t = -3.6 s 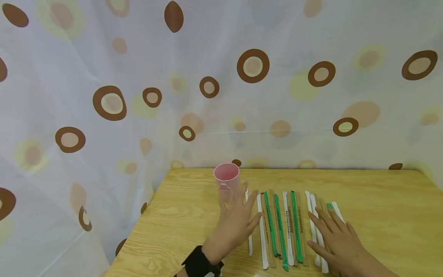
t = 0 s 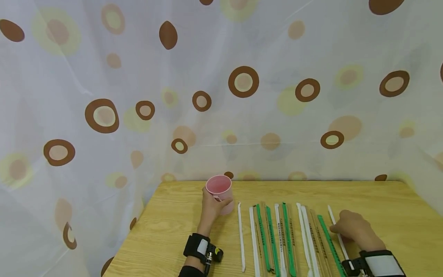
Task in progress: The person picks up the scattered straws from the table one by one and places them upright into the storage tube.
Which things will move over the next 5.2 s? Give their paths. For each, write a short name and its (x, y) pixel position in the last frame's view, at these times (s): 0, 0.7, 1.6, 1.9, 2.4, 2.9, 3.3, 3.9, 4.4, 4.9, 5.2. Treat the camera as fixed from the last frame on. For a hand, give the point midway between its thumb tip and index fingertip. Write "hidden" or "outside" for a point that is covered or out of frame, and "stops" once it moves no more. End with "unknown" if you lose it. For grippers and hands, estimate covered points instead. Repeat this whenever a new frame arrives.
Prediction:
white paper-wrapped straw: (338, 234) (333, 218) (320, 200) (310, 193) (298, 195) (288, 192) (266, 176) (234, 175) (217, 185) (211, 185) (207, 187)
right hand: (335, 224) (330, 204) (321, 190) (313, 190) (302, 190) (293, 186) (272, 174) (241, 169) (223, 181) (216, 185) (216, 186)

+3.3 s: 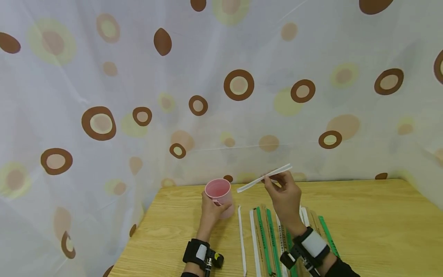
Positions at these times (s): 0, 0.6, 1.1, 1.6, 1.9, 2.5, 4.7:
white paper-wrapped straw: (264, 178) (233, 178) (216, 188) (211, 189) stops
right hand: (271, 175) (240, 172) (222, 184) (215, 188) (215, 189) (231, 196) unknown

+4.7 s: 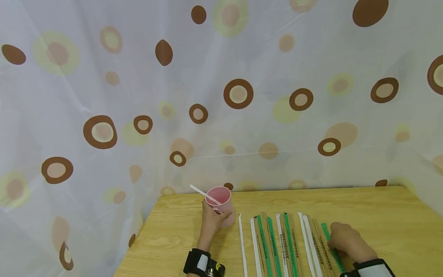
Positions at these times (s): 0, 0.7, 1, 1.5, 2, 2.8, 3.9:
green paper-wrapped straw: hidden hidden (333, 242) (329, 230) (324, 213) (325, 199) (319, 198)

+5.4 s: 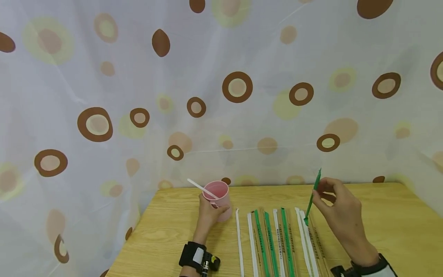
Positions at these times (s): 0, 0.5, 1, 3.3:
right hand: (318, 187) (317, 187) (308, 190) unknown

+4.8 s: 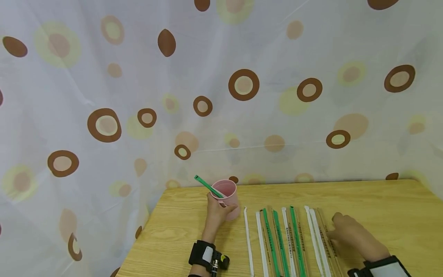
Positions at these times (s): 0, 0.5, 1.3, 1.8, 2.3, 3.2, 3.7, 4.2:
brown paper-wrapped straw: (330, 242) (333, 240) (333, 222) (328, 204) (326, 197) (305, 198) (260, 185) (235, 179)

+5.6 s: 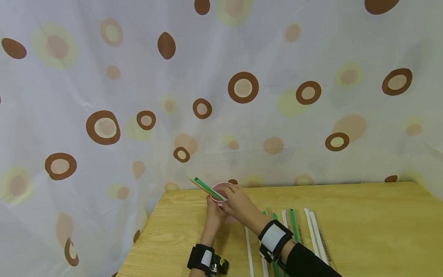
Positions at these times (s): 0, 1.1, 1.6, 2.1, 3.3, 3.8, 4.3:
brown paper-wrapped straw: (325, 242) (325, 242) (328, 245) hidden (328, 227) (327, 218) (335, 205)

